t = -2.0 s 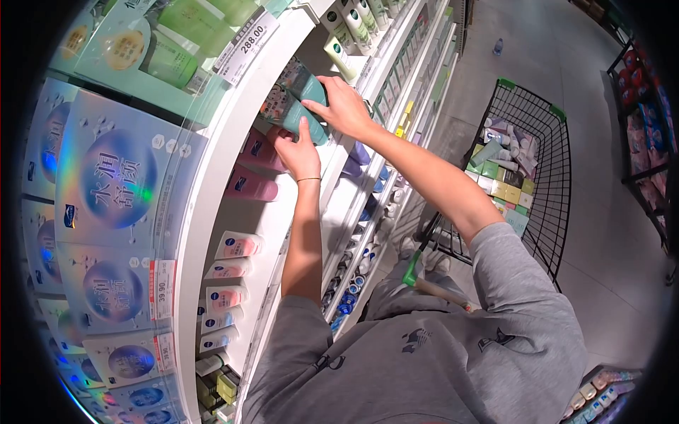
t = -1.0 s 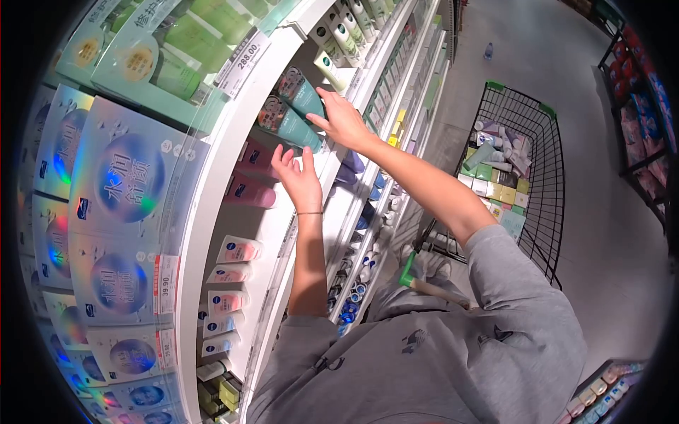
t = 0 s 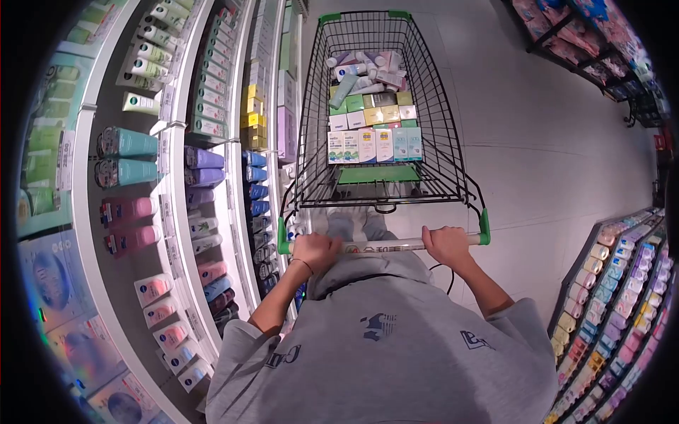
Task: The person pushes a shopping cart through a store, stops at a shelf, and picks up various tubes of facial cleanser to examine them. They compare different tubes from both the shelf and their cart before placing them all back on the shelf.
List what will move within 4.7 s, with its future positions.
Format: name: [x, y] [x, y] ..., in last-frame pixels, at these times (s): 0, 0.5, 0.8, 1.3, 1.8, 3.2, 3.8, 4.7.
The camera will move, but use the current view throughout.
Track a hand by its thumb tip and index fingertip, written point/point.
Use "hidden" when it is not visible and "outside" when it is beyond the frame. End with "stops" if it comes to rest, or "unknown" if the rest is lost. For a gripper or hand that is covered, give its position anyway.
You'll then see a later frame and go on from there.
black shopping cart with green trim: [377, 132] [374, 133] [370, 144] [373, 174] [385, 208] [405, 242] [389, 251] [370, 251]
left hand: [339, 236]/[326, 250] [335, 250]/[326, 263] [331, 264]/[325, 273] [337, 292]/[333, 297] [357, 321]/[355, 325] [388, 343]/[382, 343] [376, 354]/[373, 356] [363, 361]/[360, 361]
right hand: [425, 230]/[436, 244] [430, 244]/[440, 256] [425, 260]/[436, 270] [429, 286]/[438, 293] [444, 308]/[451, 312] [458, 327]/[469, 321] [446, 340]/[456, 335] [434, 349]/[446, 349]

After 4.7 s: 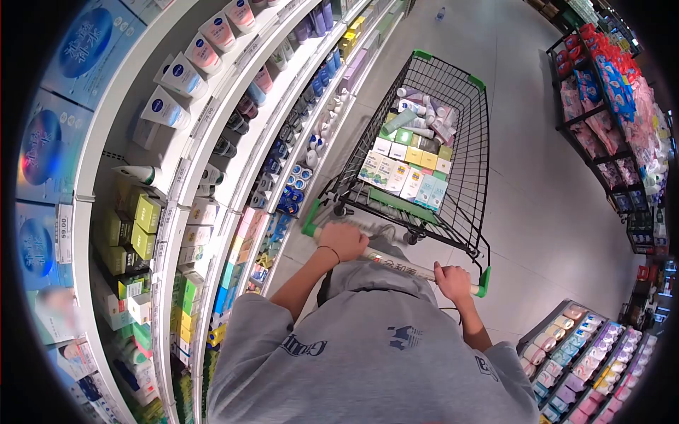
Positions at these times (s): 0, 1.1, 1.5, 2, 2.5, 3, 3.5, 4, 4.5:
black shopping cart with green trim: [414, 159] [426, 144] [437, 120] stops
purple cleanser tube: [412, 94] [412, 94] [412, 94] [412, 94] [422, 89] [422, 95] [432, 100] [383, 124] [407, 113]
purple cleanser tube: hidden [446, 100] [446, 100] [446, 100] [448, 96] [455, 98] [476, 90] [444, 113] [437, 105]
left hand: [363, 238]/[352, 245] [384, 194]/[372, 199] [402, 161]/[401, 160] [411, 138]/[412, 135] [424, 88]/[429, 82] [429, 93]/[426, 81] [453, 86]/[445, 83] [412, 103]/[400, 103] [425, 97]/[411, 97]
right hand: [437, 264]/[440, 281] [460, 198]/[454, 213] [435, 156]/[435, 163] [446, 109]/[452, 104] [445, 103]/[450, 99] [462, 106]/[458, 106] [475, 103]/[469, 98] [446, 119]/[439, 119] [437, 115]/[438, 113]

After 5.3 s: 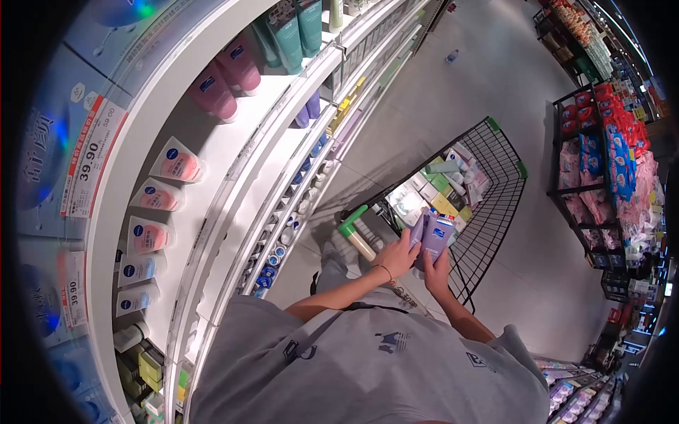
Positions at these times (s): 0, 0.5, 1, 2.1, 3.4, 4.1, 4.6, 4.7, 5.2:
purple cleanser tube: [418, 233] [430, 223] [435, 236] [331, 188] [287, 159] stops
purple cleanser tube: [436, 240] [450, 227] [453, 238] [364, 183] [303, 144] stops
left hand: [419, 245]/[408, 237] [435, 233]/[422, 228] [438, 248]/[426, 241] [339, 200]/[327, 186] [292, 160]/[281, 156] [290, 160]/[281, 157] [288, 160]/[282, 161] [287, 162]/[280, 159] [296, 201]/[287, 189]
right hand: [428, 252]/[437, 247] [445, 237]/[450, 234] [448, 251]/[451, 248] [351, 200]/[359, 175] [299, 154]/[311, 131] [296, 151]/[308, 132] [295, 150]/[307, 133] [295, 151]/[307, 133] [323, 166]/[330, 151]

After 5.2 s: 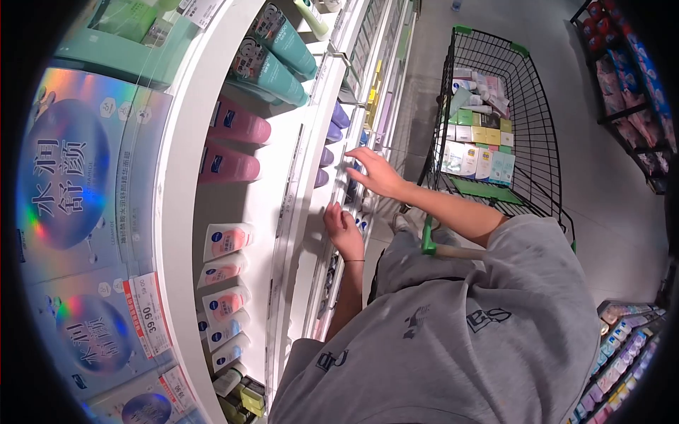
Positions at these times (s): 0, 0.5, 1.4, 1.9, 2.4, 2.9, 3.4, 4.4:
black shopping cart with green trim: [488, 143] [493, 150] [501, 160] [498, 183] [491, 213] [489, 242] [483, 266] [481, 238]
left hand: [343, 212]/[330, 204] [460, 233]/[459, 228] [478, 256]/[463, 258] [454, 286]/[440, 290] [436, 327]/[427, 326] [424, 350]/[416, 348] [420, 363]/[411, 360] [441, 330]/[435, 323]
right hand: [350, 171]/[349, 154] [515, 246]/[518, 253] [541, 263]/[542, 271] [523, 297]/[524, 303] [505, 331]/[506, 335] [489, 356]/[491, 358] [472, 377]/[476, 375] [493, 320]/[490, 322]

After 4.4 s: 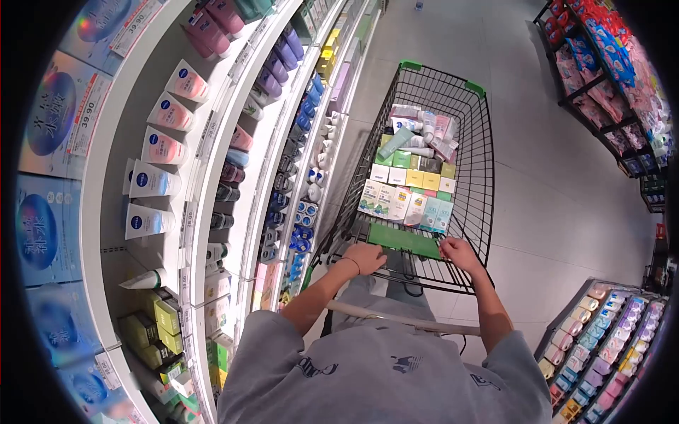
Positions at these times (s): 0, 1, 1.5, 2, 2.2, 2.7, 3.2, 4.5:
black shopping cart with green trim: [416, 185] [425, 143] [431, 121] stops
pink cleanser tube with white cap: [406, 111] [406, 111] [406, 111] [392, 81] [395, 81] [410, 98] [394, 155] [342, 198]
pink cleanser tube with white cap: [441, 147] [441, 147] [441, 147] [422, 121] [421, 125] [438, 143] [423, 162] [382, 180]
left hand: [384, 256]/[376, 255] [389, 211]/[387, 208] [427, 125]/[423, 123] [419, 80]/[417, 68] [416, 77]/[419, 69] [429, 76]/[431, 65] [425, 74]/[432, 83] [278, 139]/[287, 120]
right hand: [444, 243]/[441, 250] [422, 205]/[419, 202] [428, 137]/[427, 131] [437, 100]/[441, 91] [434, 102]/[440, 93] [446, 99]/[448, 101] [457, 82]/[449, 83] [325, 124]/[323, 105]

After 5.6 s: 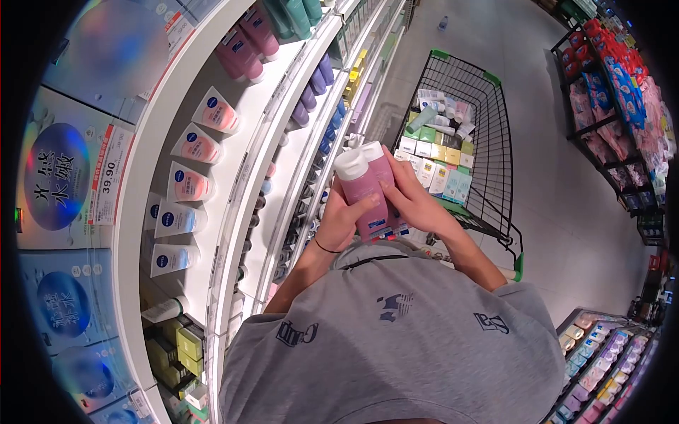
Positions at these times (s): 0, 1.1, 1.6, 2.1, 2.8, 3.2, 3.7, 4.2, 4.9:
pink cleanser tube with white cap: [363, 194] [359, 151] [352, 160] [295, 171] [262, 59] [259, 47] [253, 55] stops
pink cleanser tube with white cap: [384, 182] [377, 178] [381, 162] [324, 174] [311, 45] [300, 15] [273, 23] [273, 26] [276, 29]
left hand: [376, 198]/[367, 163] [391, 187]/[353, 164] [332, 219]/[294, 166] [326, 184]/[309, 162] [283, 73]/[261, 69] [267, 59]/[254, 51] [269, 62]/[253, 66] [269, 60]/[251, 60] [340, 151]/[332, 136]
right hand: [382, 185]/[386, 147] [404, 159]/[362, 153] [386, 152]/[371, 145] [324, 167]/[342, 141] [301, 57]/[315, 34] [288, 28]/[306, 1] [269, 43]/[285, 15] [269, 48]/[289, 25] [332, 61]/[342, 41]

